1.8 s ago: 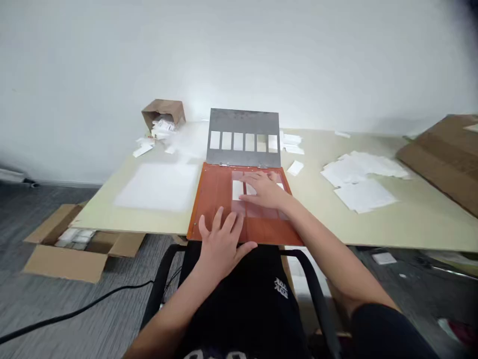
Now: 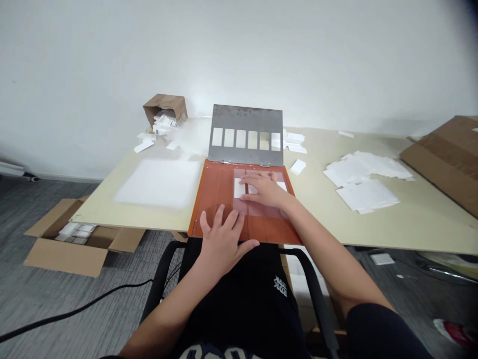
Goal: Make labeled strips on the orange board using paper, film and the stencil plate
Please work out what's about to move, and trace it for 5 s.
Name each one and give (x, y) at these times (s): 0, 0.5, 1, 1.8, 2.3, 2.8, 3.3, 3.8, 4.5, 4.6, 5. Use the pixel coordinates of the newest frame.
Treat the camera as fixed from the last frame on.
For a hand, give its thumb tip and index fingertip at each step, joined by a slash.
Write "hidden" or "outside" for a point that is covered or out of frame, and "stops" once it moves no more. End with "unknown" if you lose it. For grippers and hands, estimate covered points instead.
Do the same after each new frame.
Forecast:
white paper strip with clear film: (240, 187) (240, 186) (240, 196) (239, 210) stops
left hand: (256, 238)/(244, 214) (258, 220)/(245, 199) (261, 231)/(245, 209) (263, 258)/(246, 224) (266, 258)/(247, 224) stops
right hand: (241, 194)/(239, 186) (243, 180)/(238, 187) (241, 194)/(241, 199) (244, 208)/(240, 209) (244, 206)/(241, 207) (244, 207)/(242, 206) (247, 195)/(243, 189) (245, 196)/(240, 190) (247, 206)/(243, 213) stops

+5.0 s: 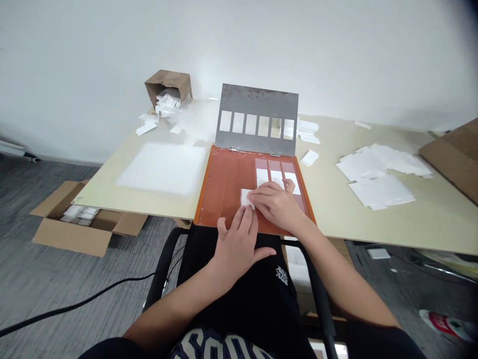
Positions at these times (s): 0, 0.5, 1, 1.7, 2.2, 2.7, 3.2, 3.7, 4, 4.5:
white paper strip with clear film: (246, 198) (247, 199) (247, 198) (247, 199) (247, 198) (246, 200) (246, 200) (259, 196) (358, 159) hidden
right hand: (256, 197)/(249, 202) (257, 198)/(249, 202) (257, 197)/(249, 203) (256, 199)/(250, 202) (264, 201)/(250, 208) (267, 201)/(245, 204) (258, 194)/(251, 191) (265, 187)/(258, 182) (359, 153)/(366, 142) (313, 167)/(310, 162)

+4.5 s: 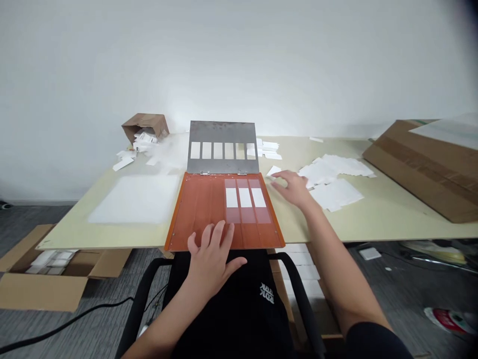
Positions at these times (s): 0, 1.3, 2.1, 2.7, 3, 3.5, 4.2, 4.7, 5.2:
white paper strip with clear film: (232, 197) (232, 197) (231, 197) (231, 198) (231, 205) (232, 219) stops
left hand: (241, 254)/(232, 227) (247, 246)/(235, 223) (249, 230)/(236, 208) (244, 220)/(234, 202) (247, 231)/(235, 211) (248, 260)/(236, 229) (259, 268)/(242, 233) stops
right hand: (273, 183)/(272, 178) (231, 207)/(234, 198) (235, 194)/(232, 198) (234, 198)/(235, 199) (235, 204)/(236, 206) (237, 217)/(236, 222) (238, 216)/(235, 217) stops

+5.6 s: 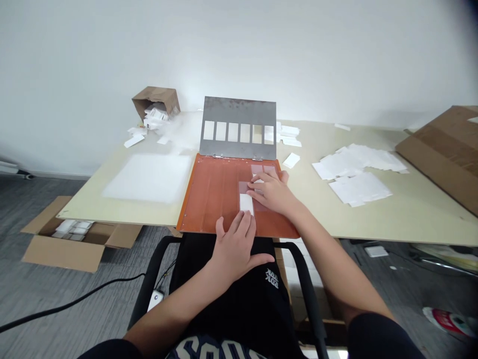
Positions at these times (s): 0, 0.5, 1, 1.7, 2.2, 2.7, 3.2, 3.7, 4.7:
right hand: (250, 189)/(248, 190) (251, 192)/(249, 191) (252, 199)/(250, 205) (255, 201)/(249, 210) (256, 202)/(250, 210) (257, 203)/(250, 209) (254, 206)/(247, 202) (253, 201)/(239, 210) (248, 201)/(241, 208)

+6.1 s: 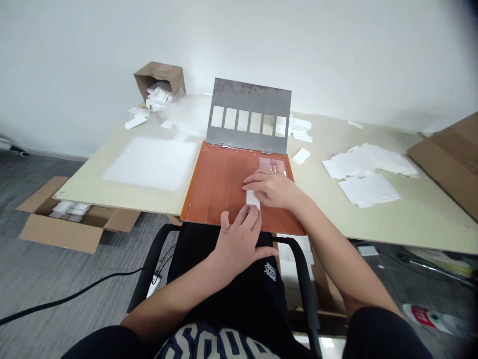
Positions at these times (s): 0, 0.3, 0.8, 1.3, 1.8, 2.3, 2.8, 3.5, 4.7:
right hand: (258, 188)/(244, 191) (256, 187)/(244, 192) (245, 197)/(249, 193) (254, 184)/(245, 182) (256, 180)/(252, 177) (252, 191)/(256, 194) (251, 190)/(255, 193) (253, 189)/(256, 193) (259, 190)/(257, 197)

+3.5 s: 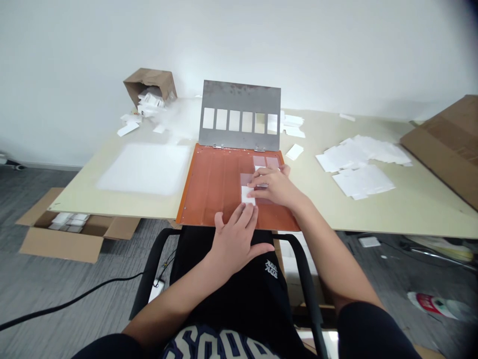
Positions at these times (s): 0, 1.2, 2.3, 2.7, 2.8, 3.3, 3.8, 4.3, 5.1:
right hand: (247, 189)/(251, 192) (253, 189)/(252, 196) (255, 195)/(251, 200) (257, 194)/(251, 199) (257, 194)/(251, 199) (257, 194)/(251, 199) (258, 194)/(252, 200) (261, 195)/(251, 201) (270, 195)/(245, 197)

